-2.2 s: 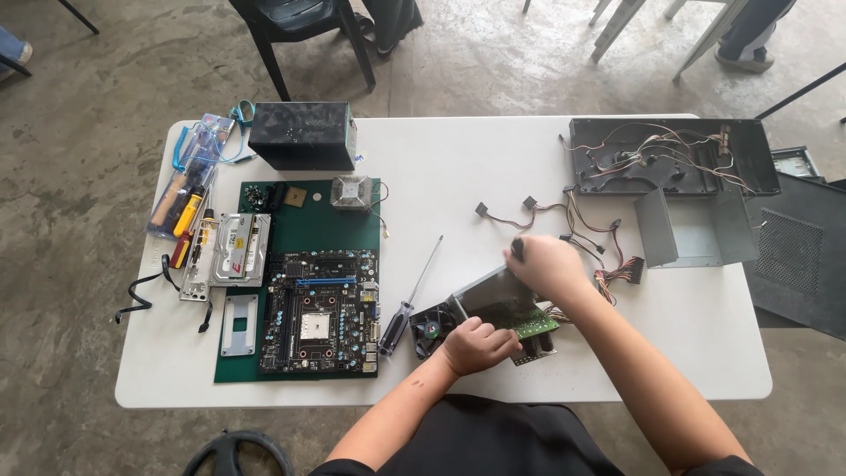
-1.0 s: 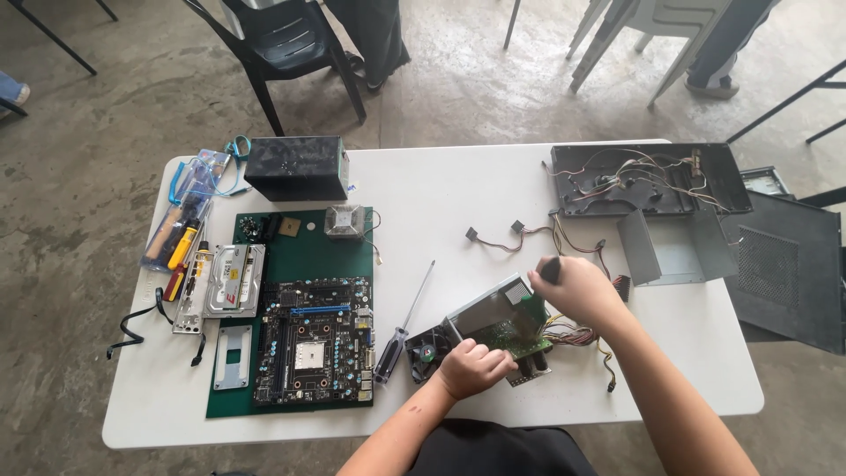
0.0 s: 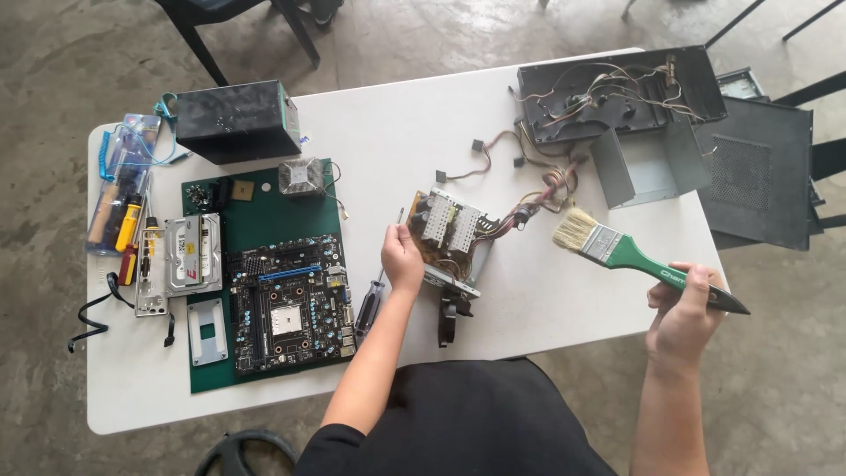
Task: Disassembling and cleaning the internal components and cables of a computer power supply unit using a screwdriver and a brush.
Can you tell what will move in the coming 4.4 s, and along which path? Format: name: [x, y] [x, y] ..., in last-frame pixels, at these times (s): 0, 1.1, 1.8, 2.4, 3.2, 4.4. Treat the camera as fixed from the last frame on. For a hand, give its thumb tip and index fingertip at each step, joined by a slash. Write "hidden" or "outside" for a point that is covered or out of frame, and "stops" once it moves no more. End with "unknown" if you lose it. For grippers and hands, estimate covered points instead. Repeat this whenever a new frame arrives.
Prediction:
green-handled paintbrush: [637, 260] [545, 281] [563, 305] [536, 268] [531, 267] [544, 263]
multicolored cable bundle with black connectors: [531, 192] [543, 190] [548, 185] [554, 187] [544, 182] [515, 188]
left hand: [400, 225]/[408, 240] [423, 245]/[420, 249] [466, 271]/[461, 253] [461, 275]/[463, 253] [463, 275]/[462, 256] [515, 244]/[493, 229]
right hand: [700, 267]/[673, 272] [555, 275]/[554, 282] [572, 247]/[562, 243] [521, 213]/[518, 215] [508, 207]/[515, 218] [510, 216]/[509, 215]

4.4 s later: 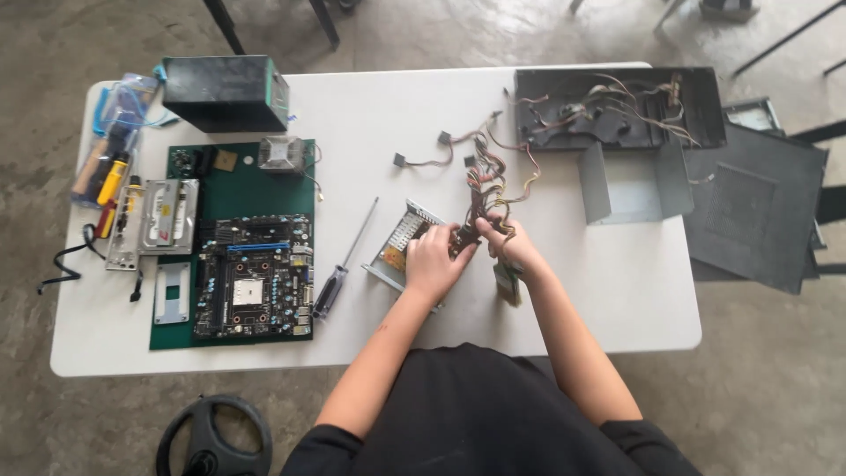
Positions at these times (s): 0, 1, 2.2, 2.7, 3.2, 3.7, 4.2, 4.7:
green-handled paintbrush: [506, 271] [516, 275] [539, 228] [536, 237] [528, 240] [514, 238] [502, 251] [526, 189]
multicolored cable bundle with black connectors: [484, 192] [490, 209] [489, 204] [488, 213] [474, 212] [471, 213] [470, 210] [466, 207]
left hand: [476, 248]/[458, 229] [476, 258]/[466, 244] [477, 265]/[466, 248] [473, 261]/[465, 248] [459, 258]/[453, 245] stops
right hand: [477, 219]/[480, 218] [505, 222]/[504, 235] [552, 233]/[549, 238] [553, 246]/[551, 244] [536, 256]/[535, 248] [533, 257]/[524, 245] [521, 264]/[513, 253] [538, 214]/[531, 198]

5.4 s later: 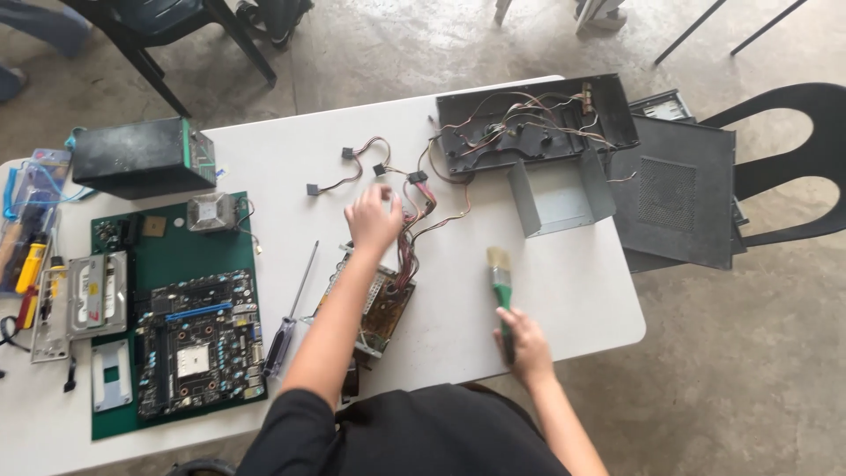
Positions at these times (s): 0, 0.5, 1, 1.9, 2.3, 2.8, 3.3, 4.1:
green-handled paintbrush: [502, 297] [503, 308] [504, 308] [575, 330] [572, 312] [530, 320] [534, 315] [518, 323]
multicolored cable bundle with black connectors: [407, 218] [403, 203] [413, 196] [451, 263] [451, 253] [443, 243] [436, 246] [429, 244]
left hand: [396, 195]/[390, 192] [384, 165]/[371, 176] [393, 167]/[394, 155] [491, 278]/[493, 269] [468, 264]/[469, 252] [466, 251]/[462, 239] [457, 255]/[461, 244] [430, 251]/[436, 247]
right hand: [496, 331]/[497, 308] [496, 335]/[497, 319] [497, 337]/[496, 319] [579, 364]/[574, 348] [588, 348]/[583, 333] [553, 343]/[538, 333] [554, 342]/[542, 336] [529, 345]/[521, 335]

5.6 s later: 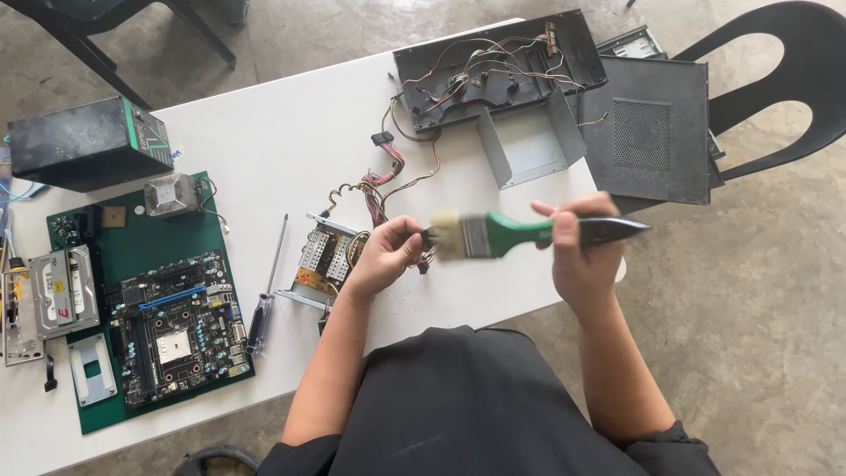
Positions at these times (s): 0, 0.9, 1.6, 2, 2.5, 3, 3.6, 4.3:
green-handled paintbrush: [522, 233] [545, 243] [533, 277] [528, 259] [523, 241] [493, 257] [509, 268] [463, 263]
multicolored cable bundle with black connectors: [412, 235] [422, 242] [422, 247] [418, 252] [420, 250] [399, 241] [388, 258] [380, 256]
left hand: [424, 235]/[428, 237] [431, 239]/[437, 239] [428, 244]/[434, 245] [426, 249]/[432, 251] [421, 247]/[426, 249] [396, 239]/[407, 238] [370, 249]/[381, 245] [302, 255]/[325, 241]
right hand: [565, 212]/[554, 221] [592, 232]/[574, 234] [561, 259]/[556, 264] [576, 255]/[565, 257] [567, 249]/[555, 248] [514, 260]/[511, 253] [516, 261]/[515, 268] [427, 266]/[410, 240]

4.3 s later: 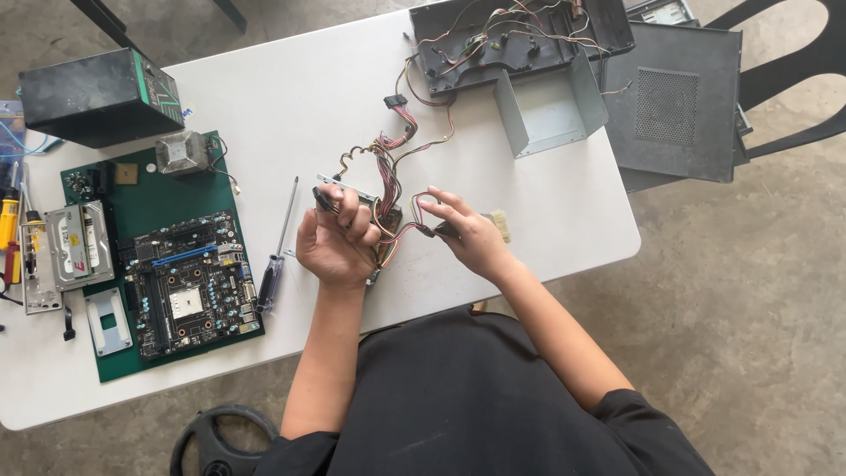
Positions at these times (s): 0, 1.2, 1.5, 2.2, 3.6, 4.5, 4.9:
green-handled paintbrush: [473, 229] [502, 205] [527, 197] [522, 239] [488, 251] [511, 193] [506, 192]
multicolored cable bundle with black connectors: [390, 218] [445, 220] [415, 203] [417, 207] [405, 213] [392, 210] [388, 207]
left hand: [312, 212]/[335, 199] [453, 231]/[455, 222] [420, 220]/[422, 216] [418, 217]/[431, 209] [407, 210]/[420, 202] [410, 224]/[423, 230] [390, 207]/[397, 210]
right hand: [437, 232]/[420, 204] [478, 208]/[476, 204] [526, 208]/[524, 199] [549, 263]/[530, 246] [506, 288]/[495, 269] [550, 178]/[533, 168] [557, 173]/[534, 171]

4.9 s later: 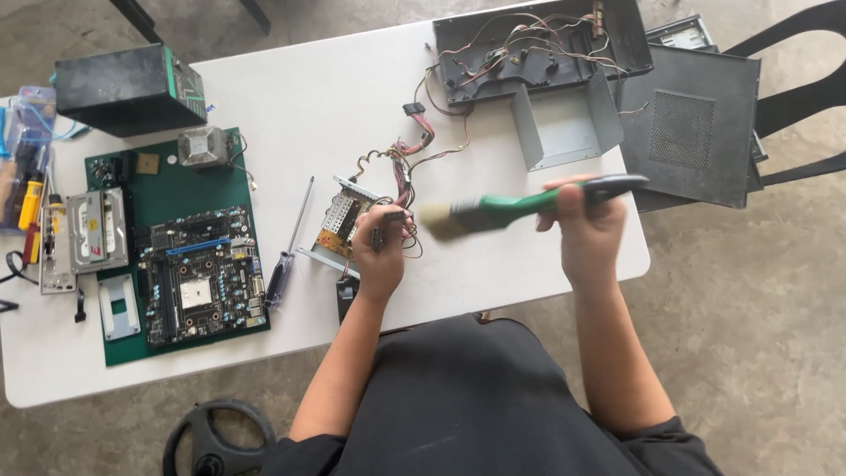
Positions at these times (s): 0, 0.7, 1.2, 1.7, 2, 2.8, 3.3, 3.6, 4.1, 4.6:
green-handled paintbrush: [518, 208] [504, 215] [518, 221] [485, 233] [488, 232] [517, 218] [475, 240] [554, 233] [548, 223] [530, 223]
multicolored cable bundle with black connectors: [400, 214] [400, 205] [383, 217] [390, 219] [394, 217] [402, 201] [401, 208] [407, 225] [405, 244] [400, 246]
left hand: [402, 214]/[410, 218] [409, 213]/[415, 220] [383, 221]/[394, 231] [350, 231]/[363, 239] [370, 241]/[380, 232] [415, 215]/[416, 213] [427, 221]/[424, 215] [426, 231]/[433, 233] [436, 264]/[441, 264] [415, 255]/[431, 249]
right hand: [571, 192]/[547, 188] [530, 216]/[529, 203] [527, 184]/[524, 181] [451, 202]/[450, 174] [449, 212]/[452, 193] [545, 242]/[546, 245] [496, 270]/[500, 282] [617, 226]/[604, 213] [651, 142]/[618, 171] [600, 198]/[597, 210]

